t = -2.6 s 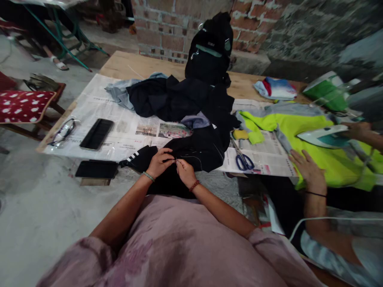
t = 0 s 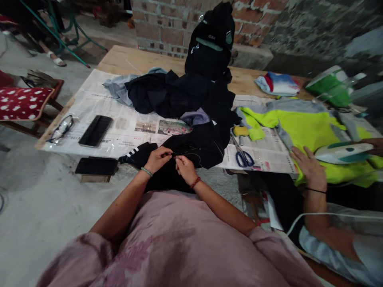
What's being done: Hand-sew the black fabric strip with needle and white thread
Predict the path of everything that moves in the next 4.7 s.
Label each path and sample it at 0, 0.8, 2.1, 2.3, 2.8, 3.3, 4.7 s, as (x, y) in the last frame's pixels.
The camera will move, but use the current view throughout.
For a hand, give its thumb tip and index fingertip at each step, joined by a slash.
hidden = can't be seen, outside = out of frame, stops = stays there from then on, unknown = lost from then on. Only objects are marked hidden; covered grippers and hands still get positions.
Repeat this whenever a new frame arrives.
black garment with white stripes: (186, 145) (185, 146) (184, 146) (184, 146) (184, 146) (181, 149) (180, 153)
right hand: (176, 159)/(173, 159) (176, 160)/(174, 161) (176, 158)/(176, 162) (175, 158)/(176, 162) (176, 157)/(175, 160) (189, 139)/(187, 141) (173, 148)/(175, 150)

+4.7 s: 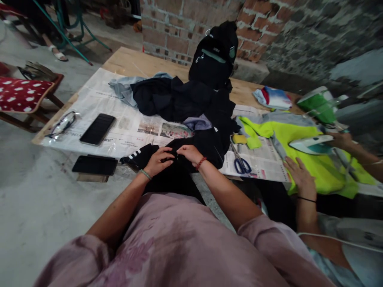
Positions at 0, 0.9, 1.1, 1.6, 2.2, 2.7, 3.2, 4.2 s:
sewing needle with white thread: (178, 154) (178, 154) (178, 155) (178, 155) (175, 153) (175, 152) (176, 151) (174, 140)
right hand: (176, 151)/(177, 153) (177, 151)/(178, 154) (177, 151)/(178, 153) (177, 152)/(178, 154) (176, 151)/(176, 151) (176, 148)/(177, 148) (177, 147)/(178, 148) (174, 141)/(175, 141)

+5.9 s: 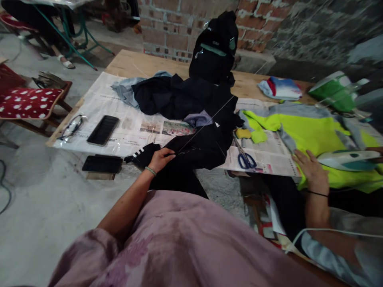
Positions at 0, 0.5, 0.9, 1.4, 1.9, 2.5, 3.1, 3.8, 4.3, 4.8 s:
black garment with white stripes: (189, 151) (189, 150) (188, 150) (188, 150) (191, 149) (191, 149) (181, 154) (183, 155) stops
sewing needle with white thread: hidden hidden hidden (200, 142) (205, 142) (223, 128) (178, 147) (179, 152) stops
right hand: (341, 158)/(315, 152) (330, 156)/(311, 149) unknown

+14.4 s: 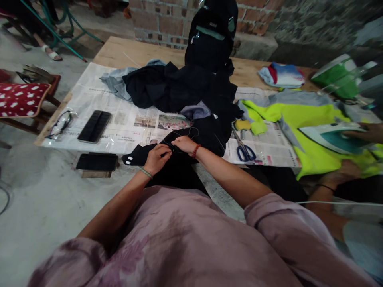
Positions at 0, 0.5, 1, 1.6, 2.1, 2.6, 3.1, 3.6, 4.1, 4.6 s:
black garment with white stripes: (182, 154) (181, 154) (182, 154) (182, 155) (180, 147) (182, 144) stops
sewing needle with white thread: (172, 147) (173, 147) (172, 148) (173, 154) (171, 153) (170, 156) (174, 160) stops
left hand: (170, 153)/(172, 153) (170, 152)/(172, 152) (171, 151)/(172, 151) (170, 153)/(169, 146) (168, 151)/(168, 151) (168, 156)/(168, 155) (168, 158)/(169, 154) (169, 161)/(171, 156) (165, 154)/(169, 156) (165, 158)/(169, 156)
right hand: (172, 142)/(174, 148) (173, 141)/(174, 147) (172, 143)/(174, 148) (170, 145)/(173, 150) (185, 140)/(184, 142) (171, 157)/(170, 163) (175, 162)/(175, 169) stops

